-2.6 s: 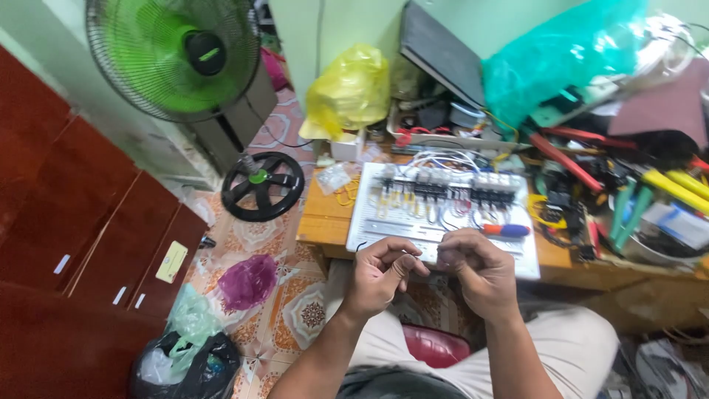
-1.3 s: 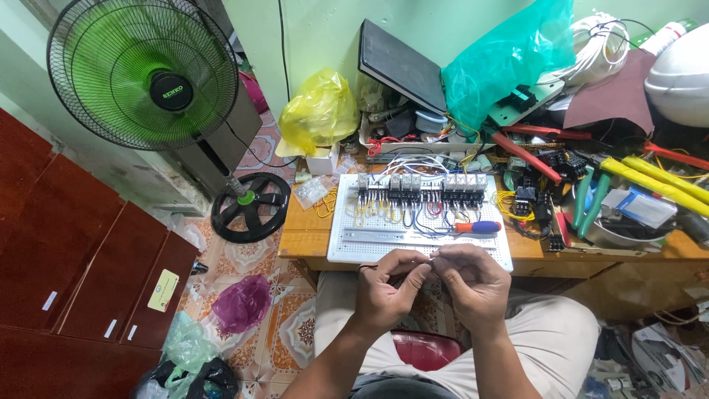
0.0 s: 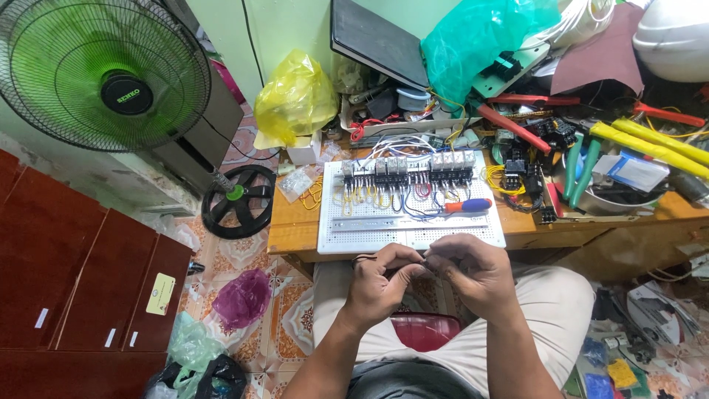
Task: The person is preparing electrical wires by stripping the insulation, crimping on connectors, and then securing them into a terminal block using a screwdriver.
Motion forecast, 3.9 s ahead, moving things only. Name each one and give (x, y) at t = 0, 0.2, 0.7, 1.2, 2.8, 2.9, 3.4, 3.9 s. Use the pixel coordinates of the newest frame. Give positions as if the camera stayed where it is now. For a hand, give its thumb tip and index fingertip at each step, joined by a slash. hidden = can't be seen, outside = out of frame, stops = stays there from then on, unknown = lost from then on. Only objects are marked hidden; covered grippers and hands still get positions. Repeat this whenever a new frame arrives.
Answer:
yellow-handled crimping pliers: (636, 140) (636, 140) (636, 140) (636, 140) (690, 224) (664, 213) (500, 225) (477, 223)
short black wire: (397, 262) (399, 260) (396, 271) (380, 259) (370, 233) (375, 234) (379, 242) (379, 250)
left hand: (421, 268)/(421, 262) (421, 265)/(425, 264) (423, 275)/(424, 273) (395, 251)/(397, 251) (372, 216)/(372, 204) (376, 217)/(377, 206) (396, 231)/(395, 217) (402, 243)/(403, 227)
right hand: (434, 261)/(434, 253) (435, 257)/(432, 247) (432, 266)/(427, 258) (522, 195)/(523, 180) (678, 206)/(656, 203) (637, 221)/(625, 229) (522, 257)/(508, 215) (522, 259)/(481, 203)

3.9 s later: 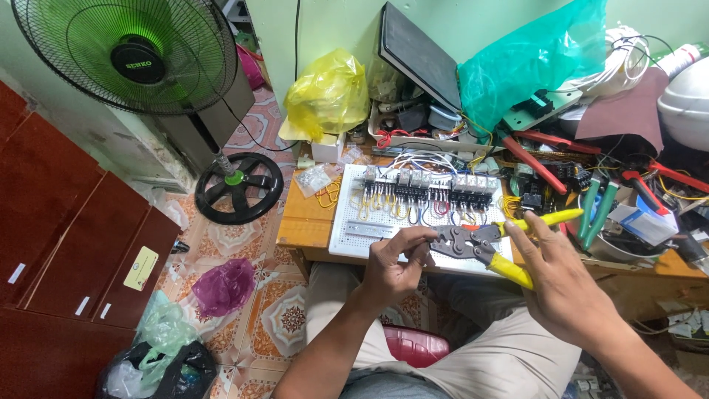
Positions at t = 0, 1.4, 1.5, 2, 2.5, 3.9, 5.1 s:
yellow-handled crimping pliers: (498, 244) (503, 260) (504, 259) (503, 263) (504, 270) (465, 297) (459, 330)
short black wire: (405, 255) (414, 257) (415, 256) (421, 261) (421, 265) (402, 284) (401, 309)
left hand: (428, 251)/(435, 236) (429, 260)/(445, 241) (429, 260)/(446, 241) (435, 262)/(451, 248) (439, 268)/(454, 254) (421, 284)/(431, 270) (432, 285)/(437, 269)
right hand: (537, 286)/(509, 226) (524, 281)/(517, 233) (523, 284)/(517, 236) (510, 288)/(514, 246) (514, 291)/(510, 258) (478, 317)/(475, 296) (462, 350)/(453, 346)

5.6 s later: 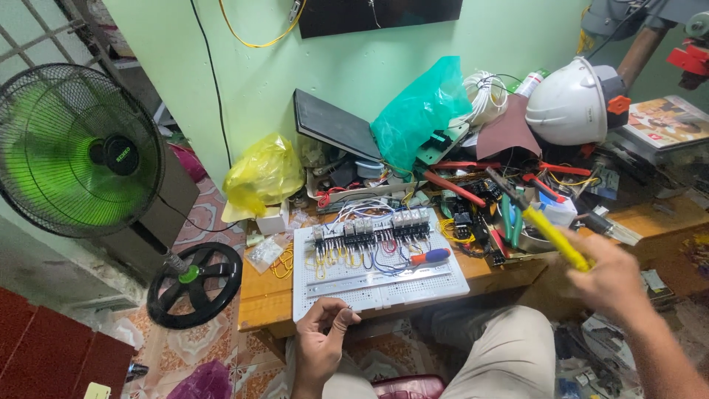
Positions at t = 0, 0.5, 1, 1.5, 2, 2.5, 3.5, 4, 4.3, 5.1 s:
yellow-handled crimping pliers: (538, 219) (541, 192) stops
short black wire: (332, 321) (341, 307) (364, 302) (341, 325) (300, 357) (289, 361) (326, 384) outside (322, 397) (314, 366)
white sleeve tubing: hidden hidden hidden hidden hidden hidden hidden hidden (349, 195) (335, 181)
left hand: (350, 309)/(350, 313) (339, 293)/(349, 293) (335, 289)/(349, 291) (285, 322)/(293, 323) (277, 355)/(269, 334) (259, 363)/(269, 350) (291, 358)/(300, 361) (298, 363)/(304, 371) (295, 363)/(303, 369) (290, 345)/(296, 333)
right hand: (559, 267)/(555, 232) (552, 201)/(570, 191) (438, 273)/(427, 246) (405, 316)/(403, 311) (321, 355)/(324, 353) (265, 259)/(260, 252) (370, 190)/(369, 185) (391, 204)/(391, 198) (375, 211)/(379, 203) (360, 188)/(363, 187)

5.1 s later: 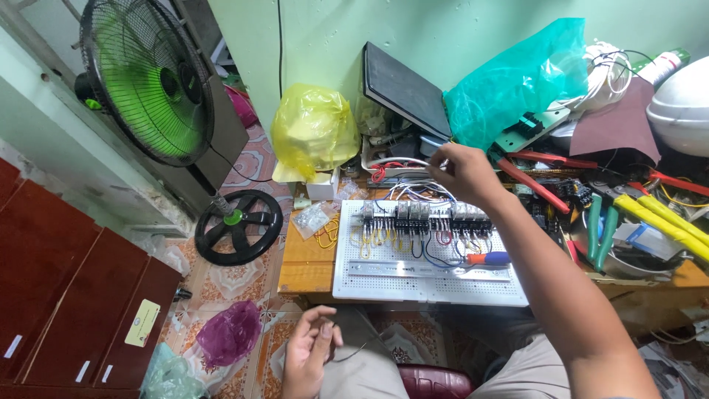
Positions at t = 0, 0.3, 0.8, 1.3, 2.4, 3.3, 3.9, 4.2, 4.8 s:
short black wire: (352, 352) (370, 317) (453, 300) (428, 290) (443, 306) (433, 307) (436, 306) (434, 311) (442, 311)
white sleeve tubing: (401, 160) (413, 229) (470, 307) (468, 332) (515, 364) (516, 361) (480, 311) (481, 307) (457, 285)
left hand: (331, 327)/(337, 314) (371, 276)/(378, 264) (445, 288)/(449, 287) (419, 278)/(422, 272) (466, 297)/(465, 292) (446, 287)/(445, 299) (450, 289)/(449, 295) (416, 289)/(430, 279) (428, 298)/(432, 294)
right hand: (428, 172)/(432, 171) (451, 245)/(452, 241) (478, 310)/(480, 281) (492, 295)/(480, 270) (471, 302)/(449, 302) (451, 303)/(446, 299) (454, 296)/(451, 284) (455, 296)/(454, 288) (460, 298)/(456, 298)

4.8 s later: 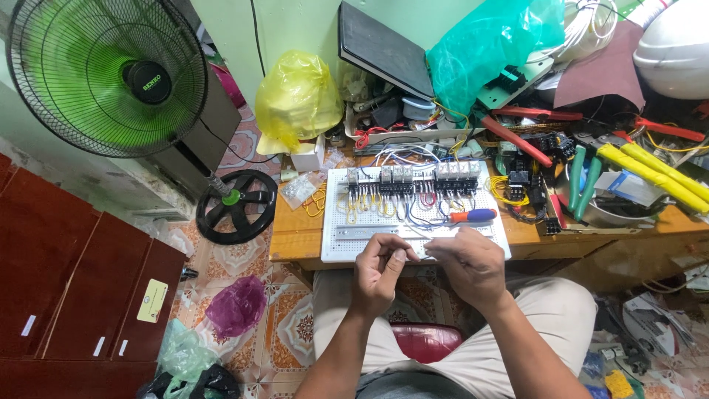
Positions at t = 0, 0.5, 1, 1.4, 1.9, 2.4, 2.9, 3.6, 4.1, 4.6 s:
short black wire: (414, 259) (412, 261) (410, 263) (418, 276) (416, 281) (417, 279) (417, 279) (417, 272) (414, 264) (411, 266)
white sleeve tubing: (427, 234) (423, 209) (428, 215) (443, 217) (481, 219) (456, 227) (441, 216) (424, 199) (420, 206) (406, 232)
left hand: (402, 249)/(406, 246) (407, 255)/(413, 254) (411, 256)/(413, 243) (412, 257)/(426, 249) (403, 254)/(415, 254) (403, 258)/(419, 253) (410, 255)/(417, 255) (407, 254)/(422, 254) (403, 263)/(422, 252) (407, 269)/(413, 248)
right hand: (429, 245)/(426, 246) (427, 251)/(422, 248) (425, 259)/(421, 252) (438, 264)/(440, 238) (464, 261)/(453, 246) (455, 266)/(457, 261) (435, 250)/(431, 248) (440, 251)/(432, 245) (436, 259)/(436, 258) (430, 269)/(429, 261)

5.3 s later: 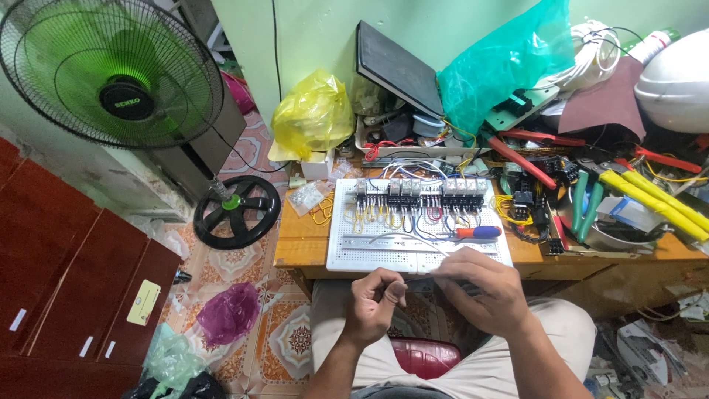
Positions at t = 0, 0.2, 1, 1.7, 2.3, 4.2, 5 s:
short black wire: (412, 279) (400, 283) (388, 272) (448, 318) (434, 321) hidden (411, 256)
white sleeve tubing: (427, 243) (426, 178) hidden hidden hidden hidden hidden
red-handled wire cutters: (647, 160) (647, 160) (647, 160) (647, 160) (647, 160) (656, 154) (496, 287)
left hand: (402, 285)/(404, 294) (382, 288)/(391, 286) (372, 279)/(381, 279) (447, 315)/(450, 316) (436, 310)/(442, 311) unknown
right hand: (443, 277)/(439, 272) (459, 196)/(446, 196) (423, 207)/(421, 201) (464, 308)/(462, 304) (679, 165)/(684, 162) (648, 156)/(667, 163) (486, 296)/(481, 283)

